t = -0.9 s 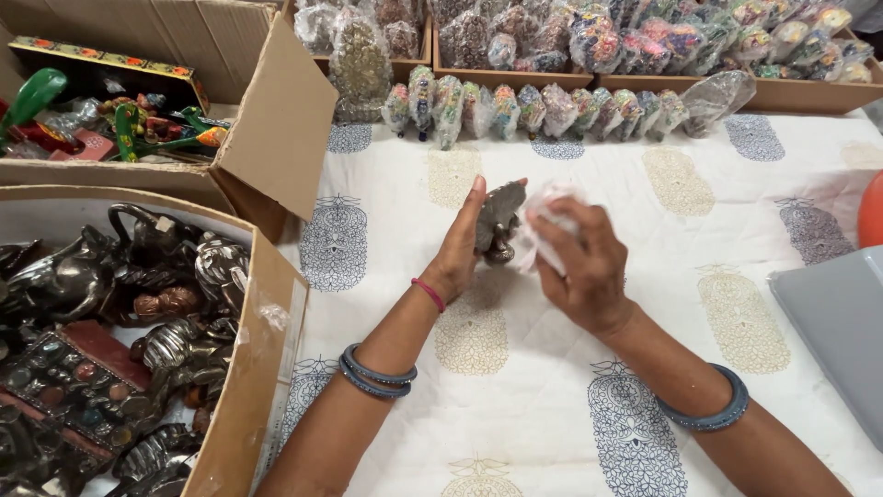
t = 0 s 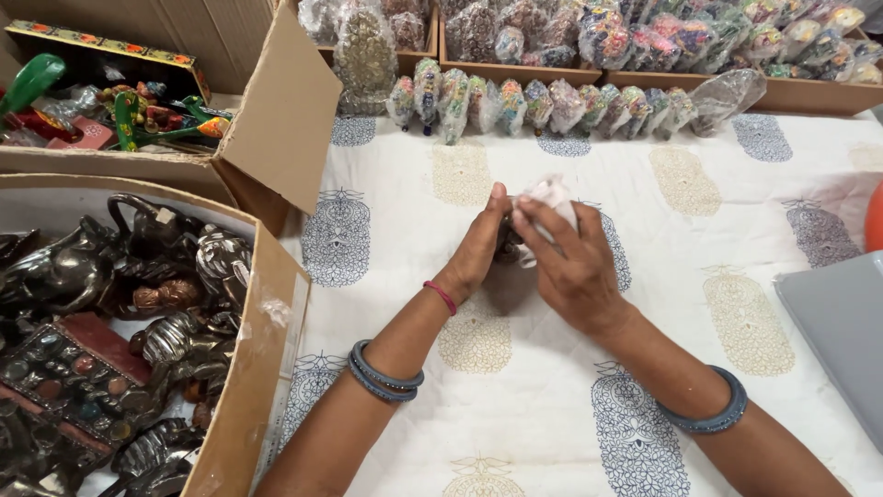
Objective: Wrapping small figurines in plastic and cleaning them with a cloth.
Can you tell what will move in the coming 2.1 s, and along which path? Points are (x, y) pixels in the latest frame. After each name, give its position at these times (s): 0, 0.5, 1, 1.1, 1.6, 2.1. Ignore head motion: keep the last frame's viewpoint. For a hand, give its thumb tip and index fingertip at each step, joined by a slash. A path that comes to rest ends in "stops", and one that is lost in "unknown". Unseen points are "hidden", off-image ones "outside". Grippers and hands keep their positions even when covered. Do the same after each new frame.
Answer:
dark metal peacock figurine: (508, 235) (505, 222) (505, 213) (506, 216) (531, 226) (529, 223)
small white cloth: (548, 210) (530, 201) (535, 222) (530, 227) (621, 265) hidden
left hand: (496, 185)/(542, 205) (479, 179)/(533, 184) (481, 179)/(523, 174) (485, 181)/(523, 174) (531, 208)/(534, 201) (524, 207)/(526, 216)
right hand: (542, 238)/(517, 212) (544, 247)/(526, 211) (518, 266)/(518, 250) (518, 269)/(517, 254) (627, 279)/(610, 257) (670, 245)/(690, 213)

